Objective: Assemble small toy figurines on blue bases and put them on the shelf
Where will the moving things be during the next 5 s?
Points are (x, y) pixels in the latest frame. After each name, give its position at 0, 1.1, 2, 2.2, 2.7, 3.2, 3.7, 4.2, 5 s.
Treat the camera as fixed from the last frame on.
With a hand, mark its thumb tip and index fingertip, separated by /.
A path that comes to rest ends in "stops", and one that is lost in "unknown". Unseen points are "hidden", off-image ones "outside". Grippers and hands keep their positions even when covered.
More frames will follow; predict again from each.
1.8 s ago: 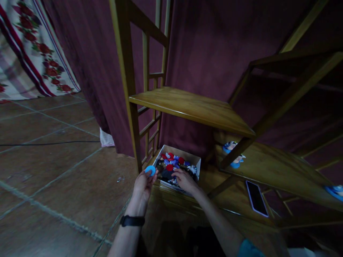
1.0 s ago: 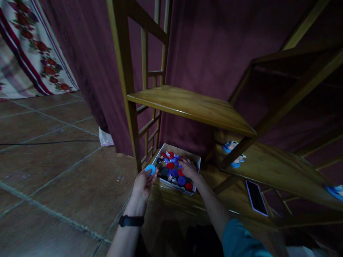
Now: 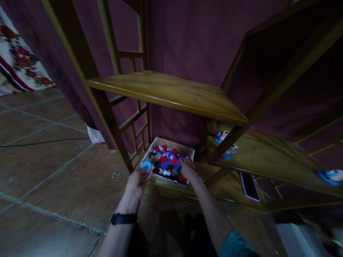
right hand: (183, 167)/(179, 158) (182, 166)/(178, 167) (179, 157)/(173, 154) (172, 157)/(165, 151) (182, 165)/(176, 164) (174, 159)/(168, 155) (173, 162)/(169, 158) (174, 160)/(172, 163) (168, 156)/(168, 155)

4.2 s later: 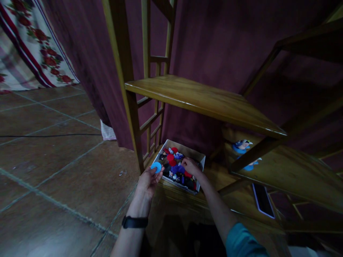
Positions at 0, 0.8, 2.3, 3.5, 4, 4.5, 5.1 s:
round blue base: (156, 167) (154, 167) (169, 173) (172, 174) (170, 176) (173, 181) (174, 185)
small white and blue figurine: hidden hidden (185, 174) (179, 169) (178, 170) (178, 175) (175, 177)
left hand: (158, 169)/(157, 165) (156, 169)/(155, 165) (168, 172)/(169, 170) (172, 173)/(172, 174) (172, 174)/(173, 175) (173, 177)/(173, 179) (173, 180)/(173, 181)
right hand: (185, 164)/(182, 166) (179, 159)/(179, 158) (188, 171)/(186, 168) (178, 174)/(177, 166) (178, 175)/(176, 167) (179, 179)/(174, 173) (179, 183)/(177, 171)

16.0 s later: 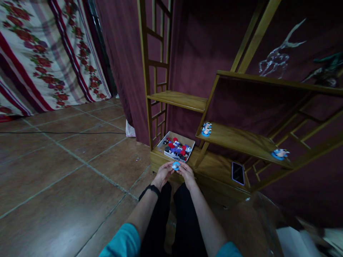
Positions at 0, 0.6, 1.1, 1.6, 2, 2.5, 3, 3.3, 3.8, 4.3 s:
small white and blue figurine: (176, 168) (177, 169) (176, 171) (177, 164) (177, 163) (177, 162) (177, 162) (178, 163) stops

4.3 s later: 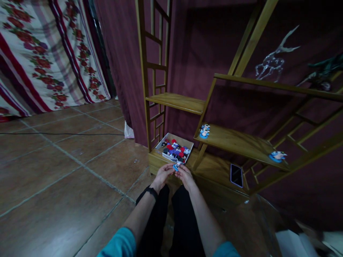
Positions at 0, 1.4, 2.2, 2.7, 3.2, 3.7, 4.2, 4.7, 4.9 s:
small white and blue figurine: (178, 164) (172, 168) (172, 174) (172, 174) (171, 174) (172, 169) (174, 164) stops

